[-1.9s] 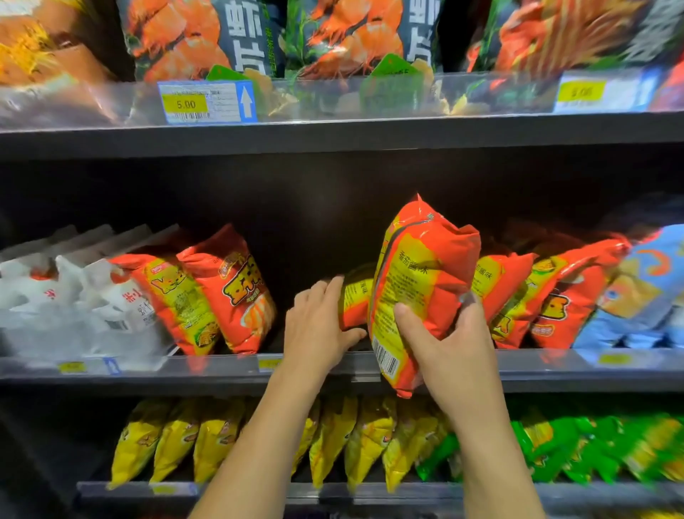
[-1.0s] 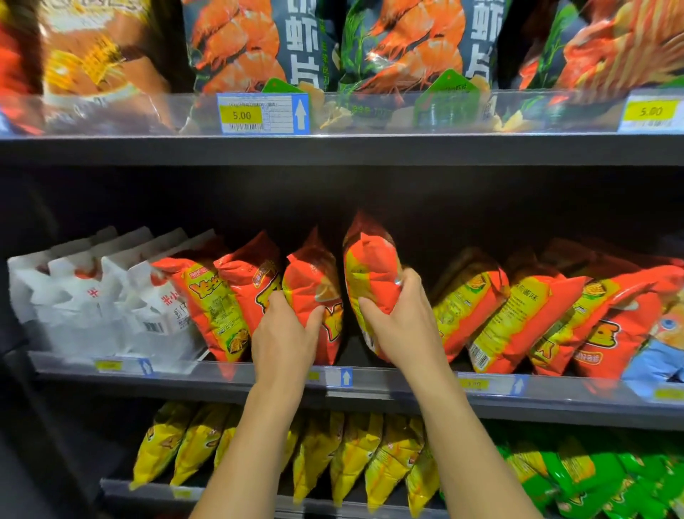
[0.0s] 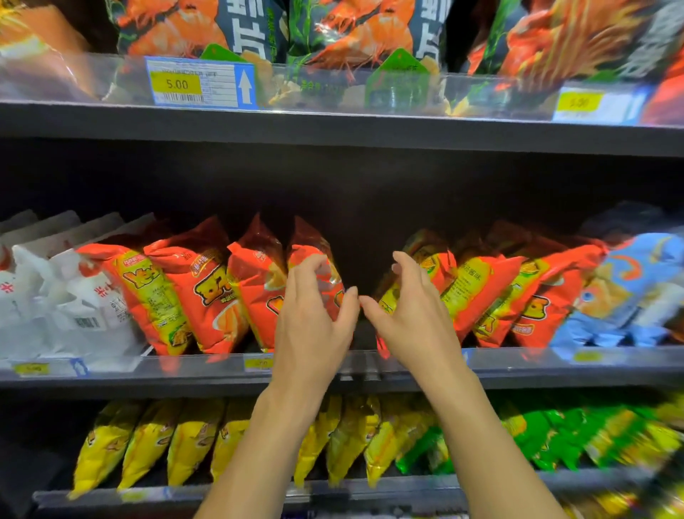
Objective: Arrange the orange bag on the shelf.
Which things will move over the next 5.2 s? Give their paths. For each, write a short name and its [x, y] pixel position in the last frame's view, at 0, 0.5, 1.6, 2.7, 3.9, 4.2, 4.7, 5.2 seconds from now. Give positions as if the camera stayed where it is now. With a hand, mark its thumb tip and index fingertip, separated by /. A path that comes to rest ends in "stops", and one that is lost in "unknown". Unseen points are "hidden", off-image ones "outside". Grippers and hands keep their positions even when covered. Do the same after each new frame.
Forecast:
orange fries snack bag: [422, 276] [427, 281] [473, 319] [419, 403] [399, 364] [387, 392] [407, 372] [396, 368]
left hand: [353, 288]/[326, 255] [431, 312]/[388, 266] [390, 316]/[396, 298] [384, 343]/[347, 347] [362, 427]/[332, 354] [335, 365]/[337, 346] [367, 334]/[348, 323] [423, 357]/[349, 296]
right hand: [361, 292]/[397, 244] [468, 276]/[503, 237] [456, 286]/[414, 283] [447, 326]/[386, 345] [395, 412]/[389, 350] [389, 338]/[366, 360] [414, 322]/[364, 329] [418, 336]/[377, 295]

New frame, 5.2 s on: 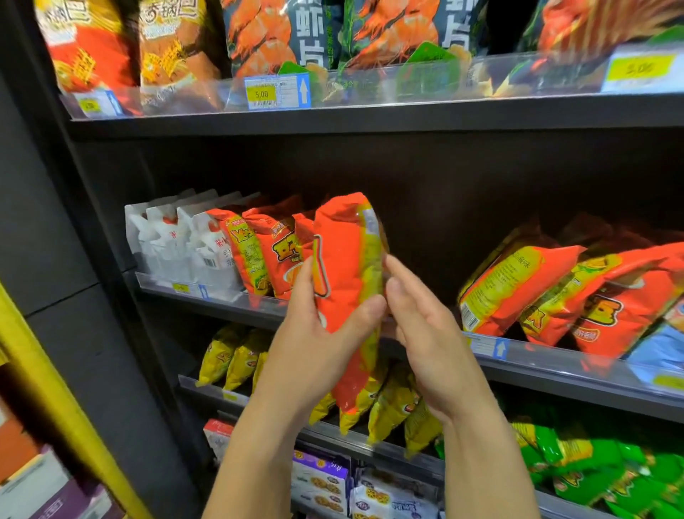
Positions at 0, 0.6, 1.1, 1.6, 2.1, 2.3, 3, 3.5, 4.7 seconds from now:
orange fries snack bag: [348, 294] [359, 303] [396, 261] [423, 245] [410, 247] [410, 255] [405, 261] stops
orange fries snack bag: [513, 285] [513, 285] [513, 285] [513, 285] [516, 273] [512, 272] [525, 240] [531, 252] [635, 438]
left hand: [381, 297]/[348, 250] [343, 304]/[347, 280] [401, 281]/[385, 250] [439, 256]/[413, 248] [430, 257]/[396, 251] [430, 270]/[393, 262] [454, 268]/[416, 247] [501, 311]/[475, 243] [549, 352]/[575, 372]
right hand: [386, 283]/[374, 254] [387, 300]/[375, 279] [483, 254]/[511, 230] [514, 266]/[573, 230] [521, 265]/[543, 242] [520, 264]/[539, 242] [530, 237]/[553, 217] [573, 237]/[598, 215] [649, 412]/[597, 398]

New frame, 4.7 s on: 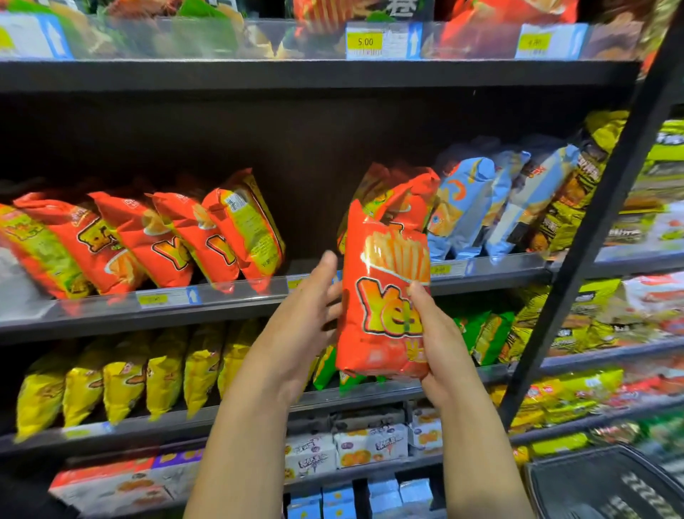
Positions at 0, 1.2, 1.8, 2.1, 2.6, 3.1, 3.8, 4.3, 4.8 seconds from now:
orange fries snack bag: [385, 294] [405, 274] [393, 273] [390, 284] [401, 271] [370, 228] [361, 249] [300, 213] [304, 199]
left hand: [338, 259]/[362, 270] [381, 317]/[367, 265] [373, 283]/[358, 265] [355, 255]/[359, 274] [365, 258]/[332, 236] [400, 257]/[343, 214] [360, 269]/[346, 247] [318, 236]/[287, 217] [324, 211]/[278, 200]
right hand: [407, 283]/[386, 288] [403, 322]/[406, 282] [406, 278]/[395, 272] [404, 259]/[383, 276] [405, 261]/[396, 255] [401, 248]/[390, 226] [389, 264]/[379, 246] [375, 224]/[396, 215] [371, 207]/[380, 225]

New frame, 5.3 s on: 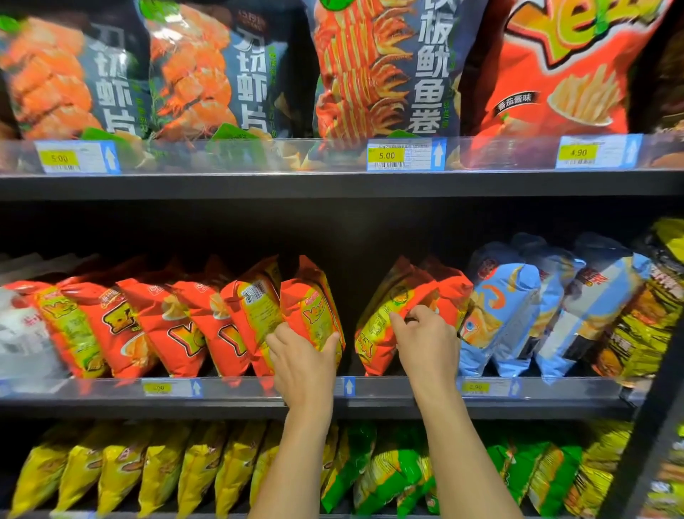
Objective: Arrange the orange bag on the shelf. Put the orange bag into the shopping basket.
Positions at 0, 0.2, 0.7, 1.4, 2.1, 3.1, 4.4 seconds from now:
orange fries snack bag: [387, 318] [392, 315] [424, 320] [489, 443] [441, 479] outside outside
left hand: [338, 333]/[287, 328] [336, 333]/[274, 323] [342, 304]/[309, 290] [440, 389]/[420, 367] [394, 339]/[390, 351] [498, 499]/[494, 478] outside
right hand: [398, 309]/[406, 329] [400, 308]/[408, 329] [438, 309]/[440, 318] [497, 336]/[497, 332] [445, 358]/[453, 357] [570, 483]/[560, 470] outside

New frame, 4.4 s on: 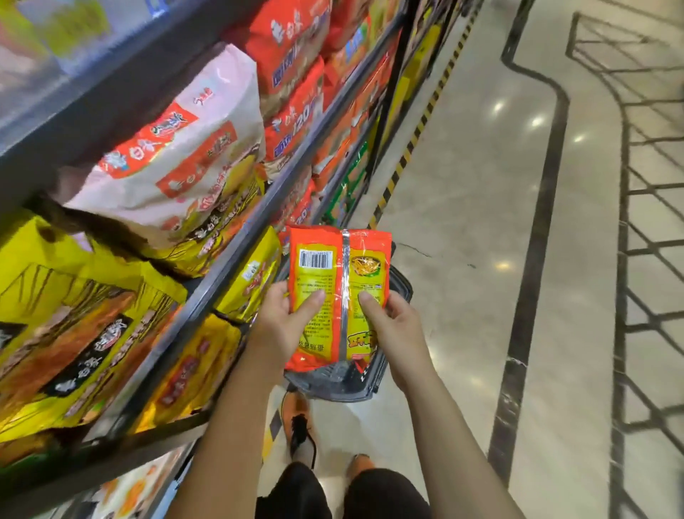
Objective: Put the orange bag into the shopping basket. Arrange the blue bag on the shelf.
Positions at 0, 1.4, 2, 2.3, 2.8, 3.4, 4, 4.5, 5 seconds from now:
orange fries snack bag: [337, 297] [328, 356] [330, 350] [330, 351] [330, 351] [330, 351] hidden hidden hidden
left hand: [320, 293]/[312, 284] [321, 347]/[315, 344] [325, 347]/[315, 339] [323, 344]/[317, 337] [316, 349]/[295, 334] outside unknown
right hand: [363, 297]/[360, 292] [333, 352]/[335, 356] [333, 349]/[342, 352] [335, 349]/[347, 339] [353, 325]/[368, 302] outside/[119, 497] unknown

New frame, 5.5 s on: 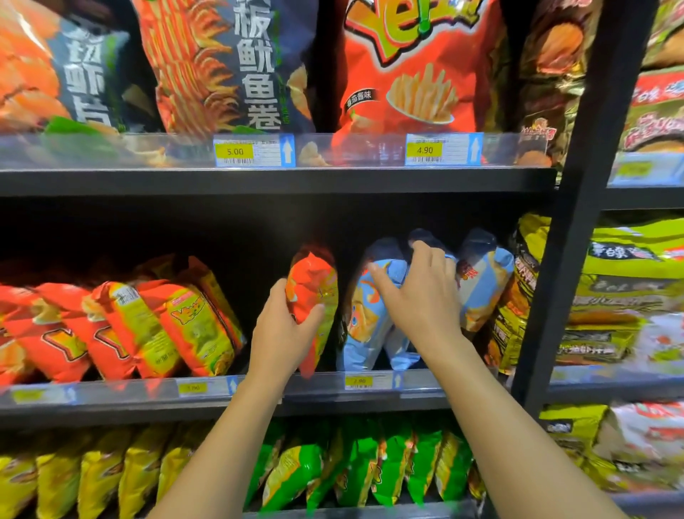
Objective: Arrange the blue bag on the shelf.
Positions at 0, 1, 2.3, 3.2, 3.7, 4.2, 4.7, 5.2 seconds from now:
orange fries snack bag: [312, 308] [287, 359] [281, 356] [270, 370] [283, 359] [228, 358] [247, 363] [258, 332]
left hand: [322, 304]/[303, 291] [188, 314]/[236, 319] [280, 405]/[258, 353] [249, 338]/[264, 340] [242, 343]/[217, 313] [261, 360]/[217, 315] [237, 371]/[248, 341] [256, 372]/[244, 332]
right hand: [374, 266]/[413, 243] [306, 338]/[286, 344] [286, 400]/[296, 352] [277, 327]/[271, 350] [283, 334]/[294, 318] [278, 338]/[267, 325] [264, 354]/[272, 335] [303, 322]/[328, 303]

